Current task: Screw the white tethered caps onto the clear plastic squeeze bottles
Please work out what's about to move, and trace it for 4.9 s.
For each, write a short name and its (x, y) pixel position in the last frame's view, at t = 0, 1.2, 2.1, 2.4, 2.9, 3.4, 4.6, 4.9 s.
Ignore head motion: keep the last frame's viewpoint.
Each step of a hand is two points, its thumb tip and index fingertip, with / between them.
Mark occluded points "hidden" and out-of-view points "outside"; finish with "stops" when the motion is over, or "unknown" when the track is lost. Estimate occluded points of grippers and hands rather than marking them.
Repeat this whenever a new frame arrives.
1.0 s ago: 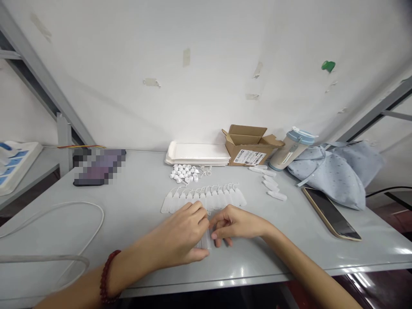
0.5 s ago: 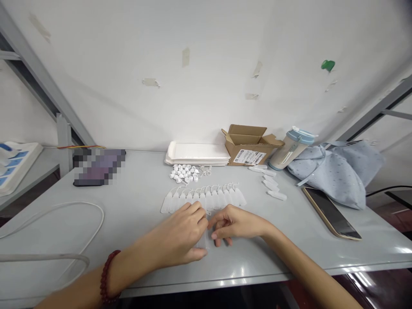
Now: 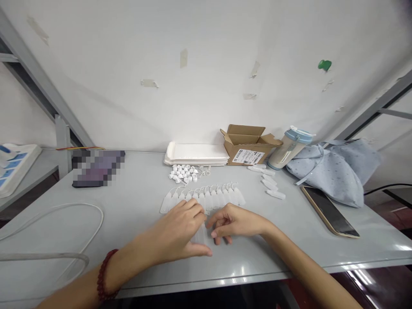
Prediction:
clear plastic squeeze bottle: (276, 195) (276, 192) (250, 179) (227, 190) (222, 196) (221, 197) (218, 201) (217, 202)
left hand: (211, 249)/(204, 231) (206, 178)/(207, 179) (189, 182)/(193, 173) (196, 190)/(203, 180) (202, 199)/(211, 189) (205, 203)/(216, 193) (208, 203)/(214, 194) (210, 207)/(214, 195)
right hand: (212, 237)/(208, 234) (277, 190)/(272, 185) (245, 181)/(243, 178) (224, 192)/(221, 187) (219, 199)/(216, 192) (219, 200)/(215, 190) (222, 197)/(212, 193) (220, 197)/(211, 196)

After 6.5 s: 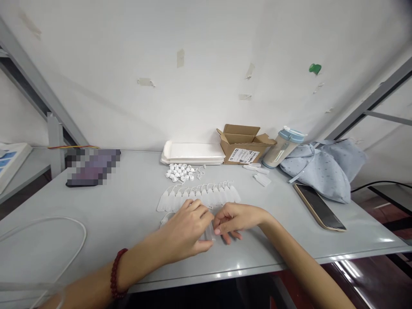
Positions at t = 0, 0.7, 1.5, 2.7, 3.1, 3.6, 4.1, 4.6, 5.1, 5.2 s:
clear plastic squeeze bottle: (261, 180) (261, 180) (261, 180) (260, 179) (257, 179) (246, 181) (232, 181) (212, 195) stops
white tethered cap: hidden hidden hidden hidden (203, 160) (202, 163) (197, 182) (205, 191) (208, 189) (210, 189)
left hand: (211, 239)/(209, 230) (212, 239)/(209, 229) (200, 207)/(206, 209) (203, 166)/(206, 169) (204, 157)/(203, 159) (205, 165)/(204, 167) (196, 185)/(196, 187) (204, 194)/(207, 196) (206, 196)/(213, 191) (207, 198)/(215, 190)
right hand: (215, 235)/(221, 239) (213, 234)/(220, 239) (214, 227)/(219, 233) (264, 181)/(261, 175) (259, 182)/(258, 180) (249, 184)/(249, 182) (233, 181)/(232, 179) (214, 199)/(212, 197) (214, 200)/(211, 194) (214, 201)/(210, 189)

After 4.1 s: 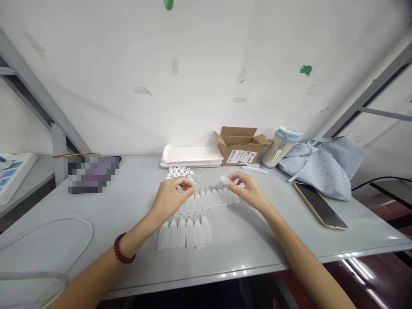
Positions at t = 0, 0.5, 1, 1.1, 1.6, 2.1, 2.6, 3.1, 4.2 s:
clear plastic squeeze bottle: (228, 182) (207, 196) (208, 197) (208, 196) (211, 195) (212, 196) (209, 197) (209, 199) (213, 210)
white tethered cap: (194, 185) (201, 193) (204, 191) (206, 190) (209, 187) (211, 189) (205, 192) (206, 194) hidden
left hand: (192, 187)/(192, 189) (200, 196)/(203, 198) (202, 198)/(209, 192) (203, 200)/(211, 191) (206, 203)/(215, 190) (206, 203)/(215, 190) (206, 197)/(206, 198) (206, 198)/(210, 203) (213, 215)/(216, 202)
right hand: (229, 183)/(228, 180) (210, 200)/(209, 199) (210, 202)/(208, 195) (210, 202)/(207, 191) (213, 198)/(209, 186) (213, 199)/(211, 189) (211, 202)/(209, 194) (211, 204)/(211, 197) (210, 201)/(215, 200)

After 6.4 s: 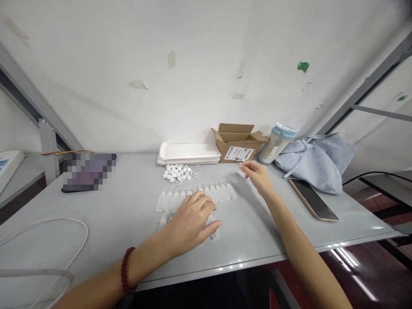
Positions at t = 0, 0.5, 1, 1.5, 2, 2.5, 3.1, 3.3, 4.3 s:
clear plastic squeeze bottle: hidden hidden (236, 167) (233, 167) (232, 166) (231, 165) (228, 166) stops
clear plastic squeeze bottle: (243, 175) (243, 175) (236, 171) (233, 173) hidden hidden hidden hidden hidden
left hand: (219, 223)/(216, 214) (209, 205)/(210, 205) (208, 204)/(211, 205) (208, 203)/(211, 205) (204, 199)/(207, 201) (198, 192)/(202, 193) (192, 173)/(197, 175) (192, 176)/(198, 177) (182, 176)/(189, 166)
right hand: (239, 168)/(239, 169) (248, 161)/(247, 160) (232, 169)/(236, 160) (227, 172)/(234, 161) (233, 170)/(237, 163) (231, 166)/(231, 160) (229, 168)/(223, 161) stops

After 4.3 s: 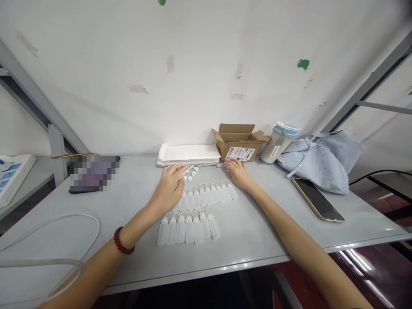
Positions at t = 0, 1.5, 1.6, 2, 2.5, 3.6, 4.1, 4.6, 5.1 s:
clear plastic squeeze bottle: (228, 166) (201, 188) (200, 189) (203, 191) (205, 188) (210, 198) (224, 231) (223, 231) (220, 228)
white tethered cap: (187, 169) (193, 185) (193, 184) (199, 186) (200, 182) (209, 187) (223, 220) hidden hidden
left hand: (182, 177)/(190, 167) (191, 185)/(194, 186) (191, 186)/(195, 185) (195, 188)/(202, 187) (196, 191)/(206, 187) (212, 206)/(212, 190) (229, 246)/(227, 225) (230, 242)/(224, 226) (225, 240)/(222, 221)
right hand: (230, 169)/(222, 164) (205, 195)/(199, 183) (205, 197)/(197, 186) (206, 198)/(198, 185) (206, 195)/(201, 182) (213, 195)/(206, 191) (226, 225)/(235, 231) (225, 225)/(228, 228) (224, 225)/(231, 223)

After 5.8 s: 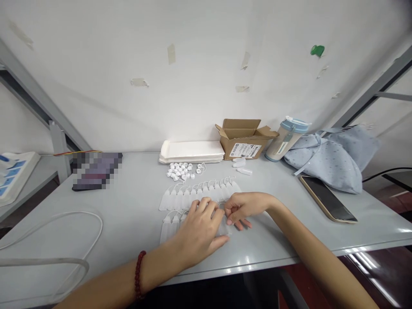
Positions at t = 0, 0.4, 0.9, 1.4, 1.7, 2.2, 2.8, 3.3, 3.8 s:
clear plastic squeeze bottle: (244, 171) (244, 171) (244, 171) (244, 171) (244, 171) (236, 168) (210, 186) (211, 186) (213, 183)
white tethered cap: hidden hidden hidden hidden hidden (192, 173) (204, 181) (208, 180) (210, 179)
left hand: (227, 238)/(224, 219) (232, 235)/(224, 217) (180, 184)/(189, 183) (184, 185)/(190, 184) (180, 181)/(188, 175) (187, 182)/(195, 172) (201, 194)/(210, 181) (203, 198)/(215, 183) (204, 201)/(215, 184)
right hand: (227, 226)/(236, 222) (227, 224)/(236, 222) (235, 167)/(239, 174) (250, 168)/(248, 167) (245, 171)/(245, 170) (235, 169)/(235, 166) (214, 191)/(213, 183) (214, 190)/(208, 178) (217, 185)/(212, 179)

